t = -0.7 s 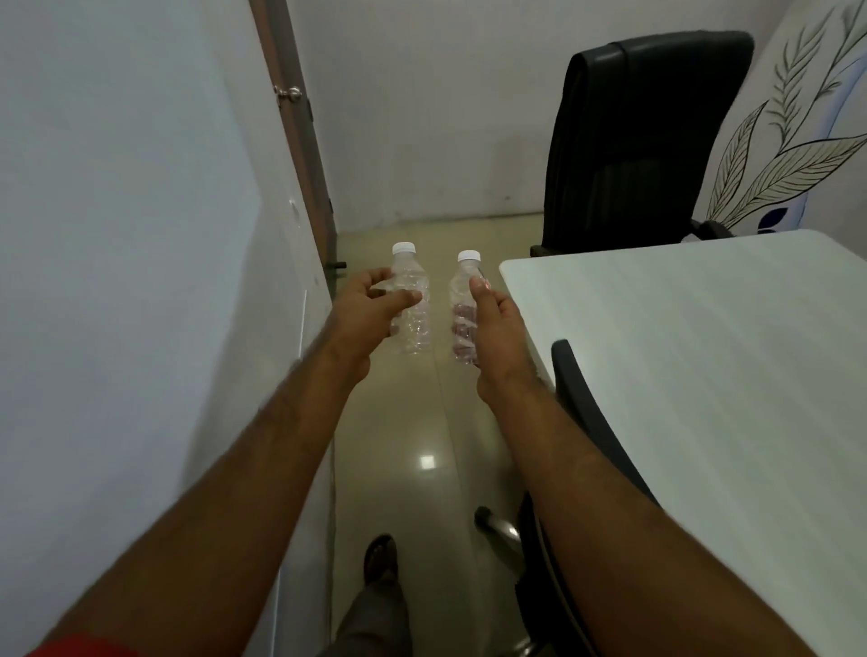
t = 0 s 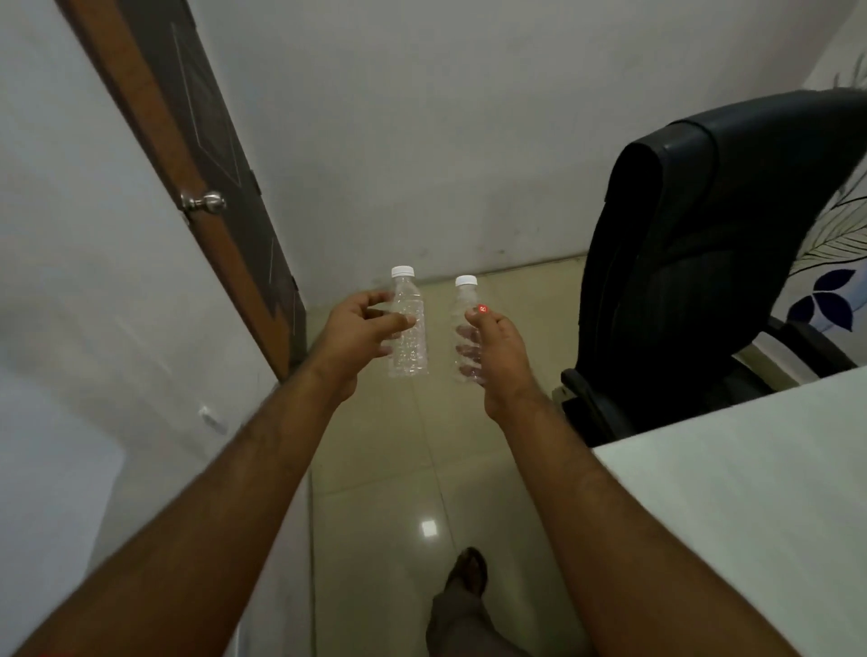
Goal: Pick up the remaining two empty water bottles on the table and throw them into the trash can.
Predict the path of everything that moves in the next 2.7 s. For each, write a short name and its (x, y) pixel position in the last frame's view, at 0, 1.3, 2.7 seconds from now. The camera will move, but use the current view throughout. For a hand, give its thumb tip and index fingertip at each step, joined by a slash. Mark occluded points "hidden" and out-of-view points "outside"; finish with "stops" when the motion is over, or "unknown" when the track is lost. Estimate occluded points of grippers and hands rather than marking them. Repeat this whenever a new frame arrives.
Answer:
clear plastic water bottle with white cap: (406, 324) (566, 123) (686, 195)
clear plastic water bottle with red label: (470, 331) (586, 131) (695, 199)
left hand: (413, 318)/(402, 296) (568, 119)/(564, 118) (692, 192)/(686, 195)
right hand: (467, 309)/(465, 312) (586, 125)/(588, 127) (697, 194)/(693, 201)

